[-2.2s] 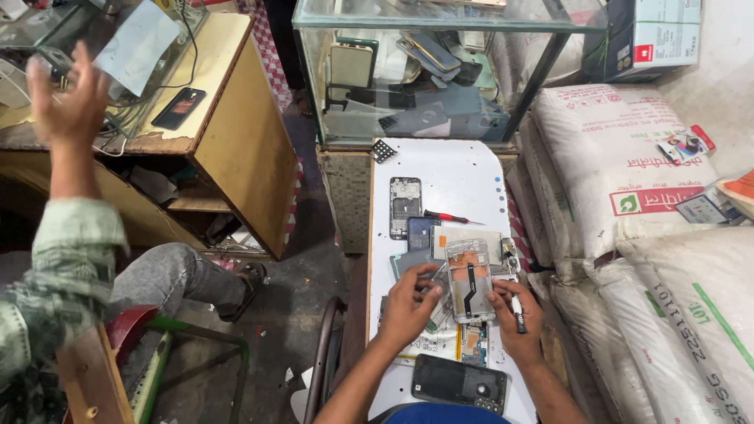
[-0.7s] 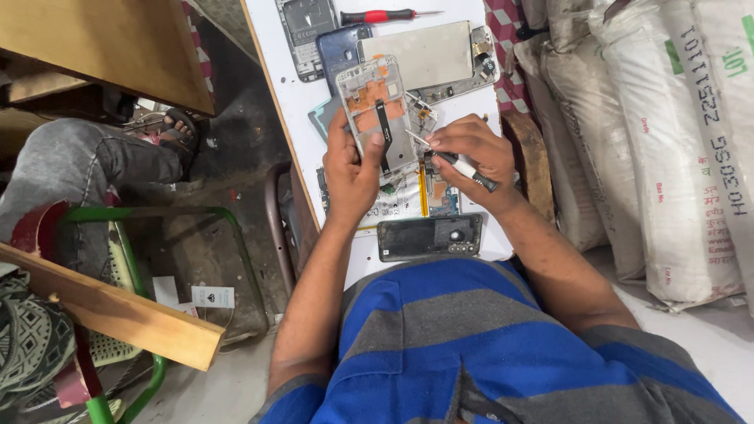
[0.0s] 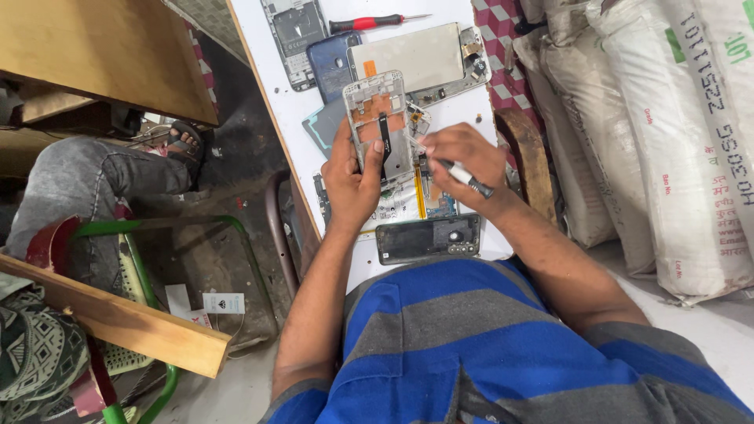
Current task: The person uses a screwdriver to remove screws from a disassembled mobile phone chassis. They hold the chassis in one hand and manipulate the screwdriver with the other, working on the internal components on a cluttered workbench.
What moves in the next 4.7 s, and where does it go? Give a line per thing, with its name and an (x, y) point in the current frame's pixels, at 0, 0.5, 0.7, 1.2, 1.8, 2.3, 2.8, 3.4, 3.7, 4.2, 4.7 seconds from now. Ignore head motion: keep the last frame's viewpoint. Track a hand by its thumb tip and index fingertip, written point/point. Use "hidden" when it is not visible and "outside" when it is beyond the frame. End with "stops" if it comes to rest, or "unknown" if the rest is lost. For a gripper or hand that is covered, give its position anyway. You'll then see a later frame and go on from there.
silver phone chassis with black flex cable: (379, 125) (380, 126) (378, 126) (388, 112) (386, 109) (387, 117) (371, 133) (361, 145) (359, 146) (363, 145) (366, 143)
white and black screwdriver: (457, 172) (453, 180) (452, 181) (458, 172) (452, 175) (452, 179) (444, 183) (443, 189) (443, 182) (442, 192) (448, 193)
left hand: (377, 143)/(353, 110) (375, 143)/(353, 110) (374, 143)/(352, 111) (387, 135)/(359, 99) (386, 130)/(357, 91) (388, 138)/(368, 125) (383, 151)/(356, 126) (369, 159)/(338, 132) (363, 162)/(331, 135) (369, 161)/(336, 133) (371, 160)/(339, 131)
right hand: (429, 167)/(431, 157) (430, 170)/(431, 159) (425, 171)/(428, 162) (427, 158)/(432, 153) (432, 158)/(435, 154) (430, 159)/(430, 153) (427, 171)/(422, 164) (420, 174)/(418, 168) (413, 175)/(412, 168) (417, 177)/(416, 171) (424, 176)/(422, 169)

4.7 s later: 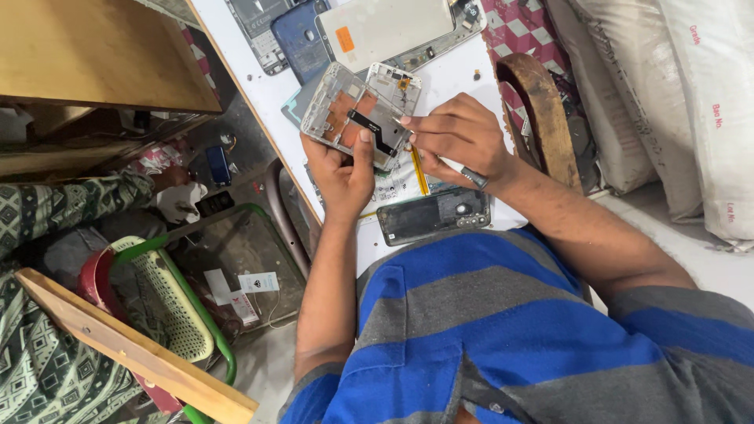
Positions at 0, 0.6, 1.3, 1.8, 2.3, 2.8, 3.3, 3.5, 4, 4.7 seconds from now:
silver phone chassis with black flex cable: (357, 117) (359, 114) (362, 104) stops
white and black screwdriver: (448, 161) (453, 158) (456, 157) (461, 157) (463, 141) (468, 142) (458, 125) (466, 137) stops
left hand: (364, 134)/(326, 107) (365, 131)/(339, 111) (368, 125)/(342, 104) (365, 123)/(341, 103) (367, 123)/(340, 101) (369, 123)/(346, 103) (367, 118)/(342, 93) stops
right hand: (421, 145)/(416, 140) (425, 142)/(420, 135) (429, 144)/(423, 143) (429, 145)/(421, 144) (434, 140)/(422, 139) (436, 144)/(427, 140) (430, 131)/(432, 121) (430, 136)/(432, 132) (429, 136)/(428, 131) (424, 140)/(424, 132)

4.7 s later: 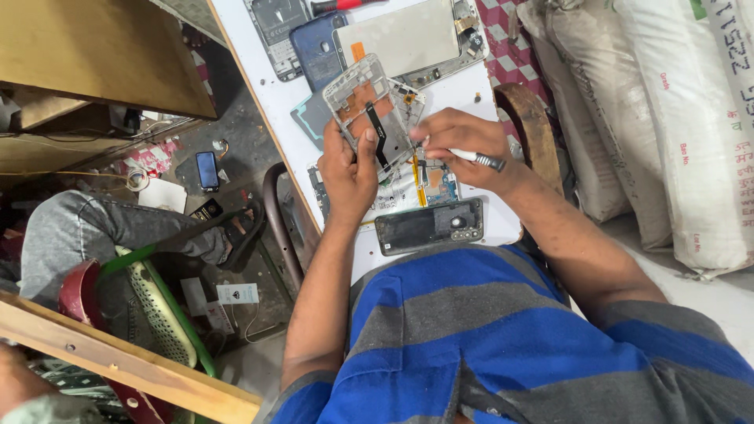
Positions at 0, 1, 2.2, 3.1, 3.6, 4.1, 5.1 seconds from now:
white and black screwdriver: (462, 153) (466, 145) (465, 141) (468, 130) stops

